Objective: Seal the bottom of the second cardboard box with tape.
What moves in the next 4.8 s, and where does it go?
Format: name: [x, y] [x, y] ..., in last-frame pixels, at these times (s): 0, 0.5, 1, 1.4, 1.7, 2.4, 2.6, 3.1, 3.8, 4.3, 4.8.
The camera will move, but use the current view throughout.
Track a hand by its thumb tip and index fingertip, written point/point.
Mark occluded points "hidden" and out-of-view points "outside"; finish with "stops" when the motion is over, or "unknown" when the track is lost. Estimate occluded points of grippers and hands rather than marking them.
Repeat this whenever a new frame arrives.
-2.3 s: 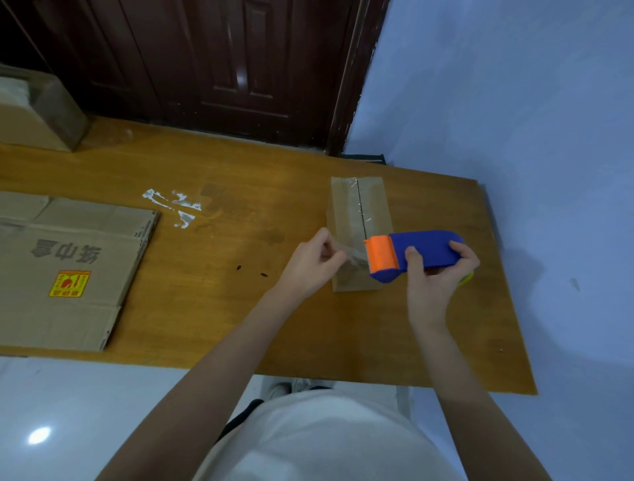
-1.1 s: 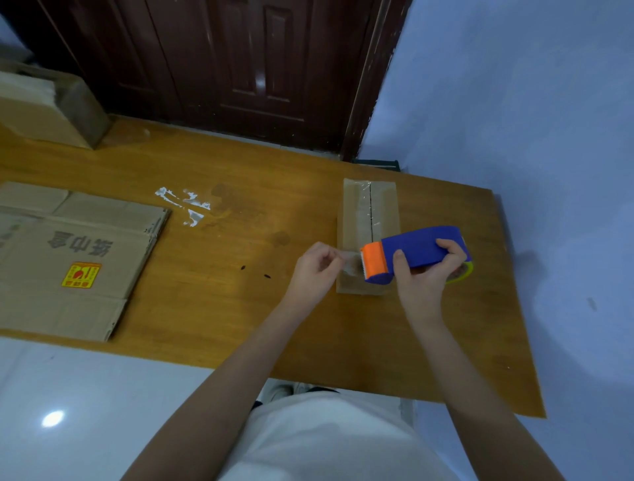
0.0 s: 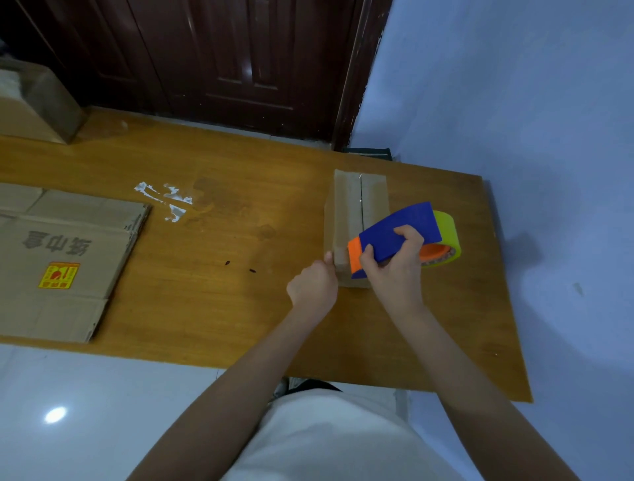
blue and orange tape dispenser with yellow roll: [403, 239] [404, 241] [414, 237] [438, 240] [430, 239] [431, 245] [433, 248] [447, 245] [468, 262] [470, 261] [447, 260]
small taped cardboard box: [358, 226] [358, 226] [358, 226] [358, 226] [358, 226] [370, 216] [385, 216] stops
left hand: [330, 253]/[325, 286] [346, 270]/[343, 231] [331, 259]/[342, 236] [342, 262]/[345, 234] [332, 253]/[345, 235] [355, 278]/[358, 243] [358, 277]/[356, 245] [352, 270]/[362, 243] [358, 271]/[376, 252] [364, 264]/[368, 264] [364, 268]/[370, 247]
right hand: [367, 246]/[393, 227] [368, 246]/[399, 228] [402, 234]/[437, 228] [416, 238]/[450, 225] [395, 243]/[422, 225] [411, 242]/[445, 231] [424, 243]/[457, 239] [463, 234]/[481, 244] [436, 255]/[477, 244] [434, 258]/[466, 242] [413, 255]/[439, 240]

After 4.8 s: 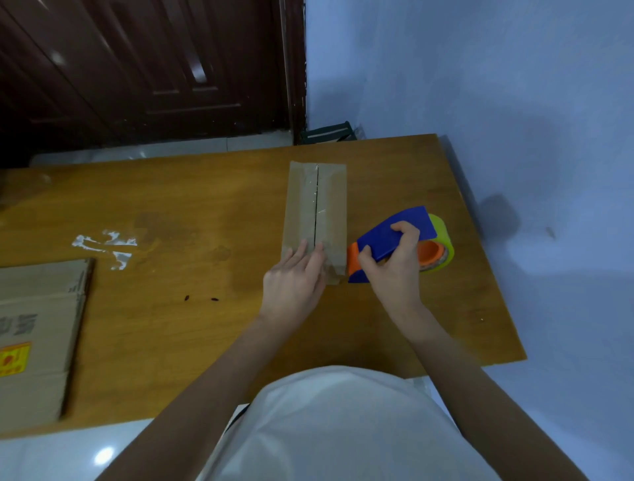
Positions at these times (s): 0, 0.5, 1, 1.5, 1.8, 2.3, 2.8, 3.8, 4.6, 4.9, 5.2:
blue and orange tape dispenser with yellow roll: [401, 244] [394, 264] [428, 271] [440, 276] [443, 270] [422, 260] [402, 250] [388, 262] [410, 294] [410, 288] [409, 289]
small taped cardboard box: [315, 222] [315, 222] [320, 221] [335, 223] [326, 225] [304, 222] [249, 227] [257, 230] stops
left hand: [319, 273]/[320, 250] [319, 279]/[325, 260] [328, 277]/[321, 250] [375, 281]/[370, 242] [389, 283]/[359, 237] [350, 240]/[342, 226] [309, 195]/[291, 160] [383, 242]/[376, 223] [413, 253]/[391, 253] [400, 248]/[390, 254] [393, 243]/[385, 253]
right hand: [366, 247]/[389, 225] [362, 260]/[385, 238] [396, 248]/[425, 221] [410, 243]/[439, 225] [404, 241]/[436, 215] [376, 237]/[404, 209] [374, 213]/[395, 200] [386, 214]/[392, 216] [407, 262]/[401, 275] [408, 261]/[402, 274] [417, 253]/[416, 273]

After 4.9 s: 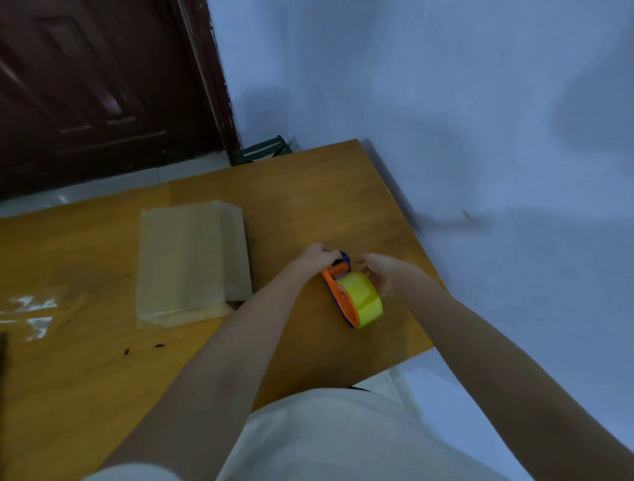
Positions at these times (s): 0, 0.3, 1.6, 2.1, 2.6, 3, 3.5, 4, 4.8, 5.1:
blue and orange tape dispenser with yellow roll: [352, 291] [351, 291] [341, 305] stops
small taped cardboard box: [193, 263] [193, 263] [207, 256] [224, 264] [239, 263] stops
left hand: [341, 252]/[334, 259] [332, 249]/[328, 260] [157, 286]/[159, 273] [204, 308]/[208, 284] [220, 309]/[220, 281] [201, 319]/[218, 304] [207, 324]/[205, 287] [216, 321]/[209, 288] [226, 320]/[207, 288] [224, 314]/[223, 298]
right hand: [350, 263]/[347, 276] [356, 254]/[360, 273] [207, 272]/[239, 243] [268, 267]/[265, 254] [270, 272]/[263, 257] [281, 281]/[256, 253] [281, 297]/[272, 244] [282, 300]/[278, 271] [273, 303]/[274, 276] [273, 297]/[263, 270]

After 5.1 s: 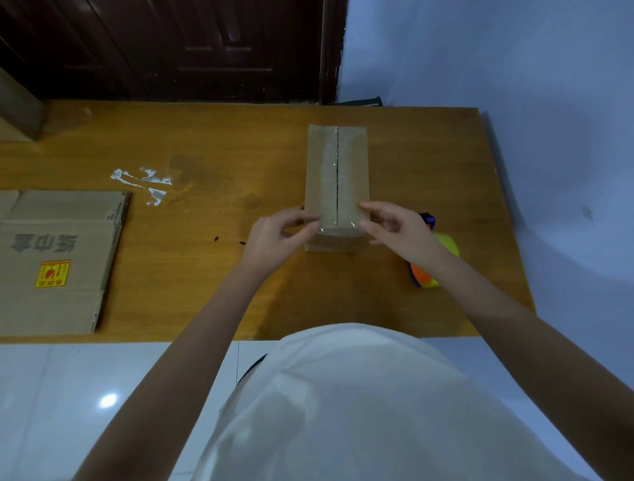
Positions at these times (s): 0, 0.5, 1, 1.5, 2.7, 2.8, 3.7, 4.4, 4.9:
small taped cardboard box: [337, 186] [337, 186] [337, 186] [337, 186] [337, 186] [337, 186] [324, 190] [325, 196] [344, 191]
left hand: [316, 225]/[318, 212] [315, 232]/[316, 215] [328, 229]/[313, 221] [306, 229]/[314, 216] [298, 233]/[313, 216] [304, 232]/[316, 214] [316, 217]/[291, 231] [309, 142]/[293, 144] [341, 148]/[319, 122]
right hand: [364, 224]/[361, 198] [361, 227]/[362, 206] [346, 230]/[363, 210] [363, 233]/[362, 209] [370, 228]/[360, 204] [373, 232]/[358, 204] [336, 153]/[347, 137] [340, 222]/[370, 212] [336, 221]/[369, 226]

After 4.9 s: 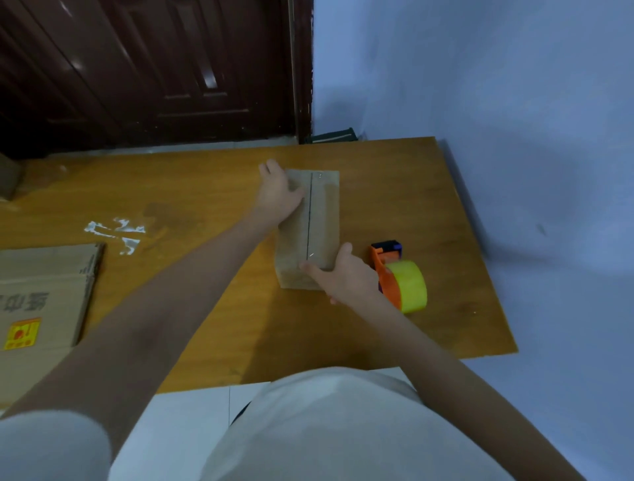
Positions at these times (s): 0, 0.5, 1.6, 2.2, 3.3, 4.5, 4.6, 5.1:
blue and orange tape dispenser with yellow roll: [398, 278] [398, 278] [400, 270] [390, 220] [338, 228] stops
left hand: [302, 188]/[280, 165] [301, 254]/[306, 242] [327, 250]/[327, 244] [333, 248]/[313, 218] [336, 242]/[308, 209] [318, 207]/[317, 208] [312, 202]/[310, 203] [275, 207]/[276, 213]
right hand: [300, 260]/[334, 260] [318, 262]/[350, 252] [402, 290]/[423, 287] [409, 248]/[422, 231] [351, 247]/[381, 198] [352, 243]/[370, 202] stops

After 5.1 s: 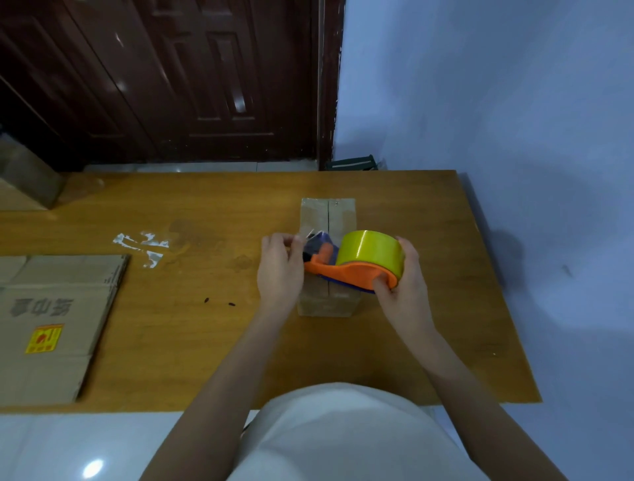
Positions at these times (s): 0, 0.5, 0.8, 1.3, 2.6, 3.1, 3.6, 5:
blue and orange tape dispenser with yellow roll: [355, 261] [349, 261] [349, 260] [350, 261] [344, 261] [345, 252] [340, 254] [335, 231]
left hand: [297, 234]/[297, 239] [291, 250]/[293, 222] [296, 231]/[307, 234] [301, 236]/[284, 223] [288, 238]/[270, 250] [281, 246]/[288, 243] [280, 250]/[271, 225] [308, 244]/[301, 226]
right hand: [373, 274]/[394, 236] [370, 274]/[389, 233] [369, 272]/[389, 232] [372, 273]/[391, 235] [366, 273]/[382, 234] [379, 243]/[391, 208] [373, 250]/[380, 218] [349, 241]/[376, 202]

